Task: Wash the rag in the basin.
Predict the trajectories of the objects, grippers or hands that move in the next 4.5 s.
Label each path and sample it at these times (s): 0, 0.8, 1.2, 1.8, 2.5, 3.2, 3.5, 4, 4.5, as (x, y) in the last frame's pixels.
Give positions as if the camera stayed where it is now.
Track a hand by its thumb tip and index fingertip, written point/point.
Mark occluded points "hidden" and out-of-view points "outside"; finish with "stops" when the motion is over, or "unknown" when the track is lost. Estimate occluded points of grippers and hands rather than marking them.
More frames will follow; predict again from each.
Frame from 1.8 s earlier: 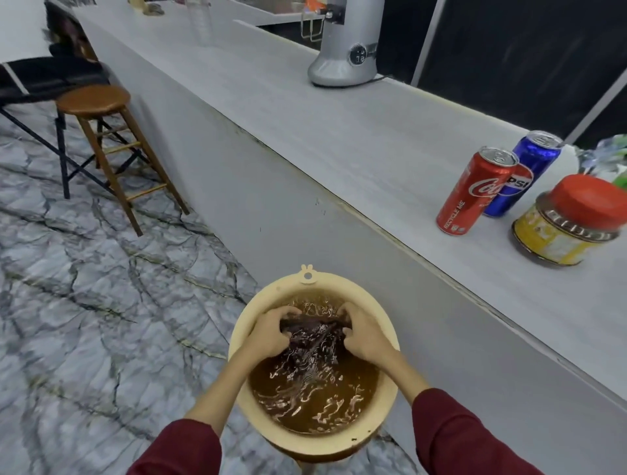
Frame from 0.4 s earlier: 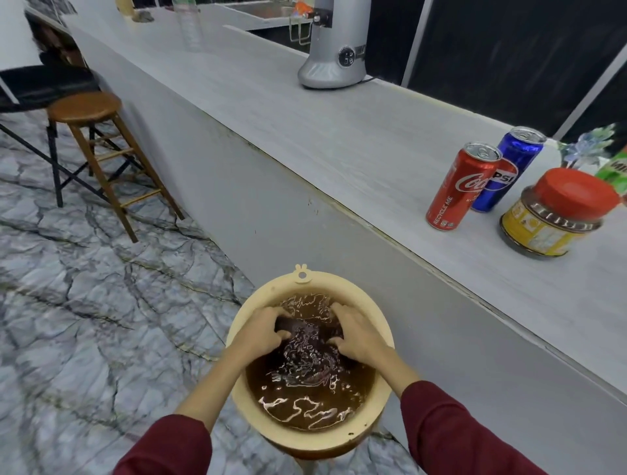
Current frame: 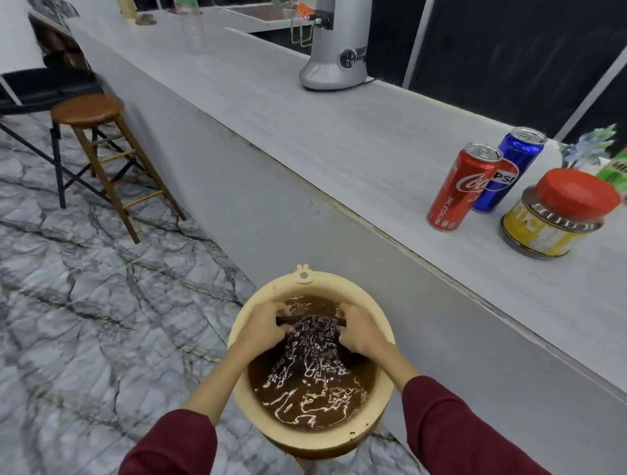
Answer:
dark brown rag: (313, 335) (316, 304) (308, 328) (310, 317) (323, 318) (323, 301) (309, 308) (316, 320) (313, 336)
left hand: (293, 325)/(291, 320) (282, 292)/(280, 289) (283, 322)/(286, 317) (284, 310)/(284, 305) (302, 335)/(299, 331) (300, 281)/(301, 285) (309, 289)/(305, 284) (295, 312)/(315, 271) (301, 342)/(306, 321)
right hand: (340, 326)/(336, 311) (353, 285)/(350, 284) (335, 326)/(333, 319) (351, 303)/(349, 304) (327, 301)/(323, 301) (335, 283)/(330, 287) (322, 318)/(307, 297) (316, 332)/(313, 321) (316, 369)/(322, 329)

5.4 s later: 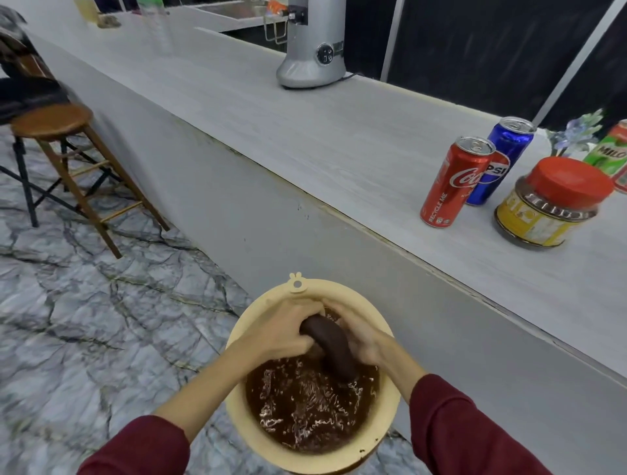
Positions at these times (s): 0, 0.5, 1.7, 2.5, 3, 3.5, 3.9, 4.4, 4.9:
dark brown rag: (330, 343) (313, 331) (315, 338) (313, 331) (313, 347) (313, 325) (325, 324) (360, 307) (489, 312)
left hand: (309, 333)/(315, 328) (301, 336)/(289, 339) (305, 344)/(311, 319) (310, 341)/(292, 342) (310, 365)/(294, 361) (295, 340)/(304, 317) (312, 314)/(308, 304) (358, 291)/(328, 287) (492, 269)/(501, 252)
right hand: (322, 299)/(306, 337) (323, 351)/(335, 341) (309, 365)/(319, 343) (326, 333)/(331, 334) (321, 334)/(328, 334) (327, 331)/(337, 333) (342, 326)/(346, 327) (352, 303)/(359, 295) (503, 284)/(516, 272)

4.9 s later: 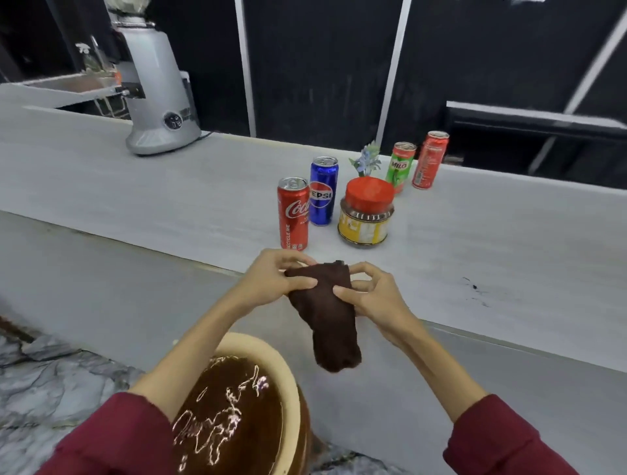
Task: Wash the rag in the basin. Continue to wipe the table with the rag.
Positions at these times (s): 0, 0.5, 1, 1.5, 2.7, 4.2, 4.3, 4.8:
dark brown rag: (327, 313) (446, 286) (473, 304) (484, 284) (456, 273) (557, 287) (587, 288) (528, 241)
left hand: (319, 279)/(320, 264) (444, 247)/(448, 238) (433, 269)/(423, 251) (432, 267)/(423, 247) (407, 261)/(415, 240) (472, 254)/(469, 236) (474, 248)/(469, 232) (470, 236)/(467, 220)
right hand: (331, 288)/(337, 275) (463, 257)/(462, 254) (468, 288)/(462, 292) (485, 274)/(469, 254) (446, 259)/(450, 245) (562, 280)/(535, 263) (603, 283)/(562, 265) (522, 235)/(516, 222)

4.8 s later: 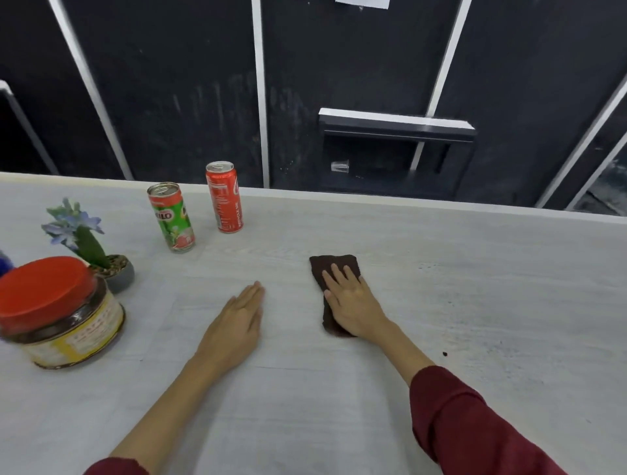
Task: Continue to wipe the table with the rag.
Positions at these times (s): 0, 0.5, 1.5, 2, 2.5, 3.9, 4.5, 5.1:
dark brown rag: (338, 294) (362, 256) (253, 320) (263, 336) (290, 326) (386, 409) (455, 423) (492, 425)
left hand: (258, 305)/(260, 278) (254, 280)/(259, 258) (197, 323)/(204, 293) (198, 323)/(204, 295) (194, 331)/(201, 300) (303, 364)/(303, 326) (347, 384)/(338, 346) (355, 382)/(346, 344)
right hand: (328, 289)/(328, 268) (352, 249)/(352, 236) (234, 317)/(235, 295) (229, 334)/(252, 301) (262, 320)/(280, 294) (367, 397)/(368, 376) (446, 433)/(417, 367) (486, 433)/(451, 365)

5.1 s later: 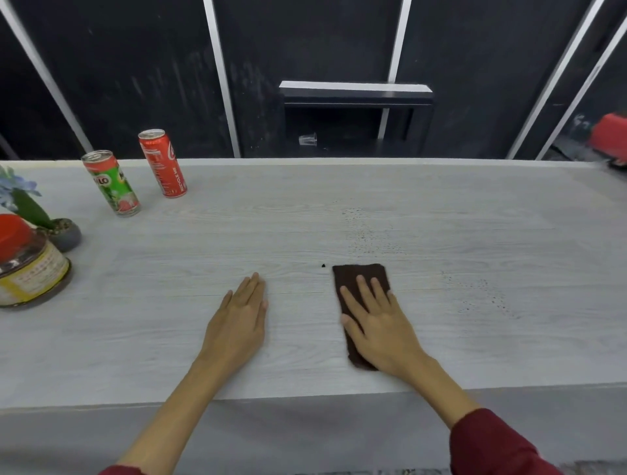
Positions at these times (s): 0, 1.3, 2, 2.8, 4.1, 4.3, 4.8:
dark brown rag: (364, 315) (402, 224) (370, 203) (380, 262) (586, 284) (531, 240) (502, 256)
left hand: (262, 298)/(259, 272) (284, 243)/(279, 227) (278, 220)/(276, 206) (288, 240)/(287, 222) (409, 256)/(400, 236) (406, 244)/(398, 227) (407, 231)/(401, 213)
right hand: (347, 315)/(346, 280) (388, 221)/(389, 205) (358, 199)/(356, 187) (377, 263)/(357, 251) (584, 275)/(556, 254) (527, 232)/(511, 219) (499, 253)/(478, 236)

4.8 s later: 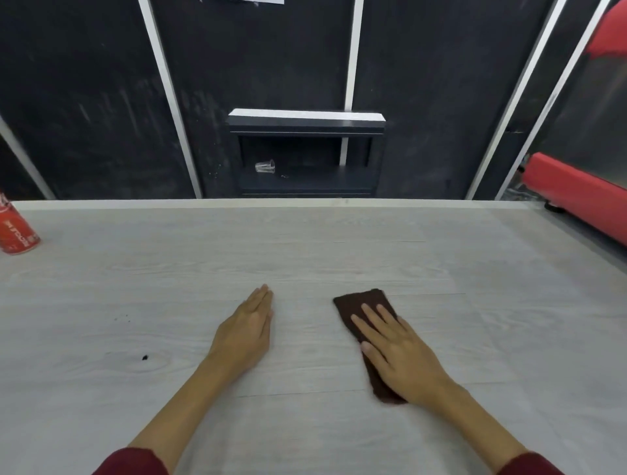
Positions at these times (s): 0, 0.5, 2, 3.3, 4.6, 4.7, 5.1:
dark brown rag: (374, 343) (349, 263) (234, 393) (151, 323) (11, 354) (3, 358) outside
left hand: (268, 306)/(269, 279) (270, 302)/(271, 276) (68, 348)/(83, 316) outside/(21, 310) outside outside outside
right hand: (365, 341)/(356, 311) (338, 259)/(332, 242) (200, 402)/(247, 340) (126, 318)/(152, 286) outside/(7, 329) outside/(0, 334) outside

